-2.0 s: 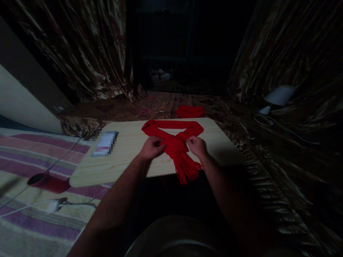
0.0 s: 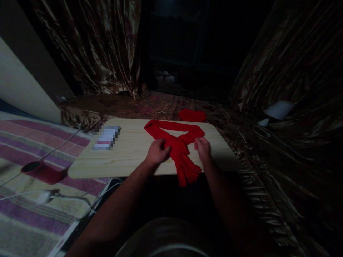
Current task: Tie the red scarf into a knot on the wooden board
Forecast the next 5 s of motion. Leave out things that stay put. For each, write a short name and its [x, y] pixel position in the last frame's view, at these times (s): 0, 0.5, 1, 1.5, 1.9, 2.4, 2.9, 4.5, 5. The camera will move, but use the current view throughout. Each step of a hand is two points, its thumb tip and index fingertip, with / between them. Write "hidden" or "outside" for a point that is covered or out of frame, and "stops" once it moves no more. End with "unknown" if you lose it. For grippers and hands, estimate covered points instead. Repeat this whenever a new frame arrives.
red fringed scarf: [177, 145] [176, 145] [177, 145] [178, 146] [178, 147] [177, 147] [171, 148] stops
left hand: [170, 146]/[167, 142] [167, 146]/[166, 142] [167, 146]/[166, 144] [173, 150]/[169, 145] [172, 152]/[168, 145] [169, 151]/[167, 150] [164, 148]/[164, 146] unknown

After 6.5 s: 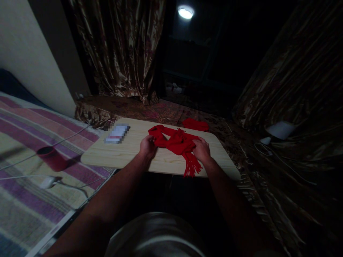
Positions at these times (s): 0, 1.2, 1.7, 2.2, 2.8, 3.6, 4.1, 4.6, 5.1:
red fringed scarf: [176, 142] [181, 141] [195, 136] [184, 140] [184, 137] [189, 137] [189, 137] [189, 137] [186, 136]
left hand: [154, 137]/[152, 138] [164, 143]/[162, 140] [160, 140]/[158, 138] unknown
right hand: [195, 149]/[191, 143] [193, 135]/[192, 131] [216, 131]/[234, 119] [198, 144]/[204, 135] [202, 151]/[202, 141] [194, 144]/[192, 145] [190, 144]/[190, 147] [189, 145]/[189, 148] [189, 146]/[188, 149]

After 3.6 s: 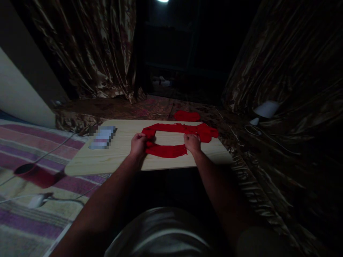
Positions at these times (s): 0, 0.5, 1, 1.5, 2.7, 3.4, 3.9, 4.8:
red fringed scarf: [180, 129] [180, 129] [180, 129] [176, 129] [152, 132] [155, 125] [163, 117] [168, 110]
right hand: [185, 135]/[184, 137] [182, 136]/[183, 139] [181, 137]/[182, 141] [181, 138]/[181, 141] [153, 131]/[152, 127] [162, 121]/[159, 121] [175, 109]/[172, 105] [185, 107]/[184, 102]

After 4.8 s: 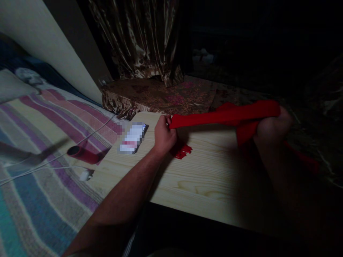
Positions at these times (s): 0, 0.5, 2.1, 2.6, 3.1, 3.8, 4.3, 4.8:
red fringed scarf: [228, 116] [227, 118] [222, 138] [216, 148] [210, 143] [203, 143] [204, 145] [206, 146]
left hand: [172, 128]/[171, 124] [171, 129]/[175, 114] [148, 175]/[151, 170] [191, 184]/[189, 157] [169, 170]/[175, 155] [155, 167]/[162, 156] [152, 167]/[151, 166] [162, 169]/[156, 161]
right hand: [262, 113]/[262, 103] [262, 111]/[260, 107] [242, 126]/[241, 121] [231, 128]/[231, 124] [229, 130]/[229, 127] [224, 138]/[221, 135] [223, 144]/[220, 140] [231, 145]/[223, 140]

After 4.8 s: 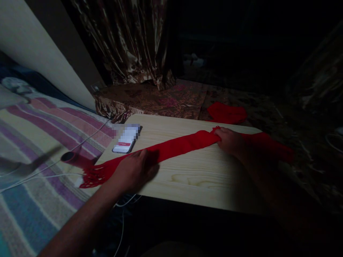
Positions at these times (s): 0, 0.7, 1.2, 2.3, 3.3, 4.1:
red fringed scarf: [196, 141] [195, 143] [198, 144] [198, 138] [193, 143] [190, 146]
left hand: [156, 164]/[151, 159] [193, 162]/[186, 145] [192, 161]/[185, 144] unknown
right hand: [220, 139]/[213, 135] [230, 155]/[227, 150] [261, 132]/[270, 115] [228, 143]/[236, 142] [202, 153]/[205, 141] [193, 157]/[195, 143]

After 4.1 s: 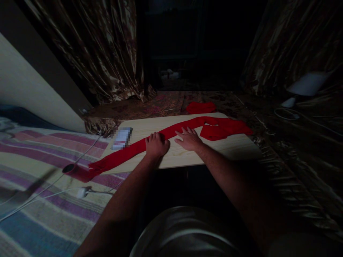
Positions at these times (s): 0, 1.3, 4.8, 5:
left hand: [167, 140]/[161, 135] [166, 139]/[161, 138] [148, 133]/[141, 124] [149, 132]/[145, 125]
right hand: [174, 140]/[175, 130] [178, 136]/[182, 128] [183, 136]/[182, 126] [184, 136]/[183, 123]

